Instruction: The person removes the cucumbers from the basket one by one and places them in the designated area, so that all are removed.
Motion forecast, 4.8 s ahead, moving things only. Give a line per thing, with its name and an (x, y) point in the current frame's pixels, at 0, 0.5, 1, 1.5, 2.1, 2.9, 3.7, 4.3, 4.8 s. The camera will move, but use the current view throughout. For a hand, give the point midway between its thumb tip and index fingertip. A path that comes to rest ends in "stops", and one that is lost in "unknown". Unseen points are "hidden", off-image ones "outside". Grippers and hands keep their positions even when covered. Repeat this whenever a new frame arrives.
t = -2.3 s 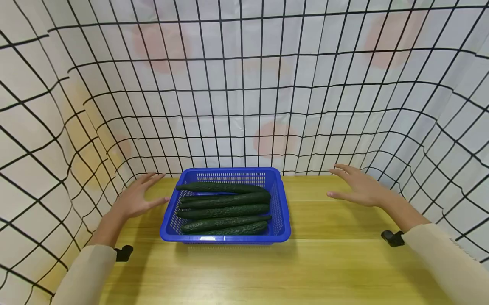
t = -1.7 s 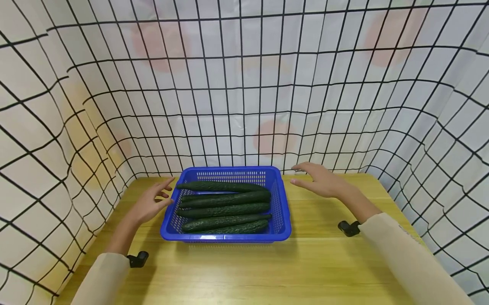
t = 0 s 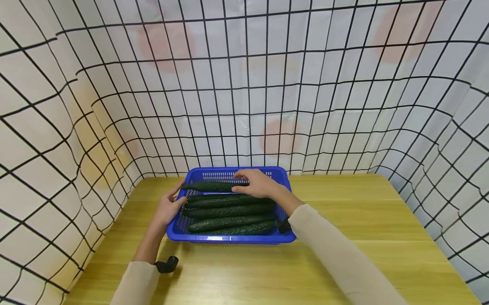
long dark green cucumber: (228, 187) (228, 187) (229, 191) (229, 185) (232, 169) (286, 172) (336, 181) (339, 193) (338, 193)
right hand: (236, 183) (237, 186) (236, 190) (236, 183) (241, 168) (293, 172) (345, 181) (342, 191) (338, 191)

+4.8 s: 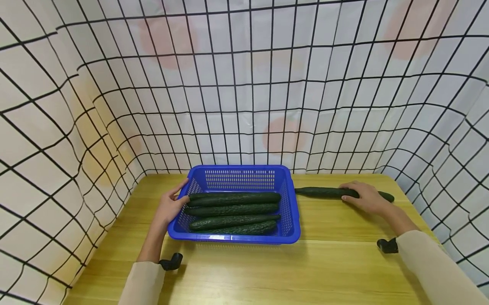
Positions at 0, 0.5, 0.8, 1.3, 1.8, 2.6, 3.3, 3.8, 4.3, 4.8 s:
long dark green cucumber: (342, 193) (346, 204) (342, 199) (344, 203) stops
right hand: (342, 191) (344, 191) (343, 189) (322, 174) (287, 169) (252, 188) (247, 199) (245, 199) (243, 196) (247, 190)

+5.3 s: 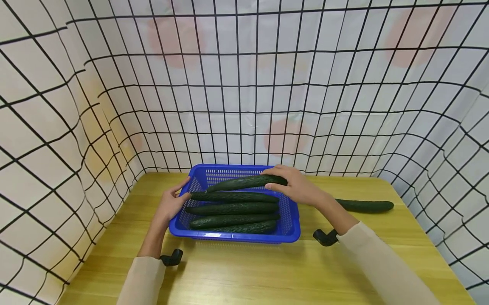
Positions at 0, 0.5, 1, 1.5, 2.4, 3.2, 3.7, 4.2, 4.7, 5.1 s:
long dark green cucumber: (253, 181) (282, 179) (317, 184) (344, 192) (346, 211) (345, 213) (347, 217) stops
right hand: (267, 181) (297, 179) (327, 184) (354, 193) (351, 211) (344, 204) (312, 183) (275, 171) (246, 174) (235, 181)

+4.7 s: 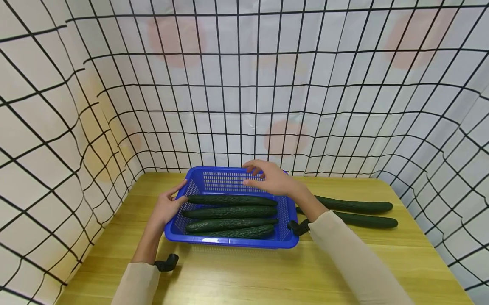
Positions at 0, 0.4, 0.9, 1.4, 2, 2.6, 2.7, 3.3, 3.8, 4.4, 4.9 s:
long dark green cucumber: (232, 200) (232, 200) (232, 200) (231, 200) (231, 201) (229, 187) (228, 186) (229, 178) (247, 174) (280, 179) (314, 186)
right hand: (246, 174) (235, 182) (233, 189) (235, 197) (234, 200) (234, 187) (234, 185) (237, 177) (256, 173) (290, 178) (322, 185)

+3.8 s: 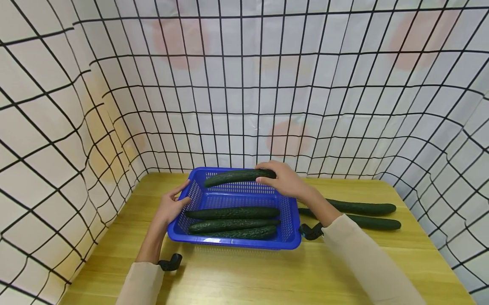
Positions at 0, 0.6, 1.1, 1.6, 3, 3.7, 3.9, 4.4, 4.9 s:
long dark green cucumber: (250, 175) (284, 180) (318, 187) (345, 200) (358, 224) stops
right hand: (259, 174) (293, 179) (325, 186) (350, 199) (357, 223) (355, 221) (353, 216) (334, 199) (312, 191)

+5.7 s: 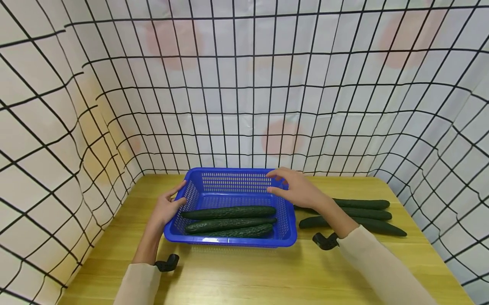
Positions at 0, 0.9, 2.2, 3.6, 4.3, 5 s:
long dark green cucumber: (229, 212) (229, 212) (228, 213) (227, 204) (228, 193) (243, 187)
right hand: (270, 183) (240, 184) (230, 204) (231, 202) (233, 192) (252, 186)

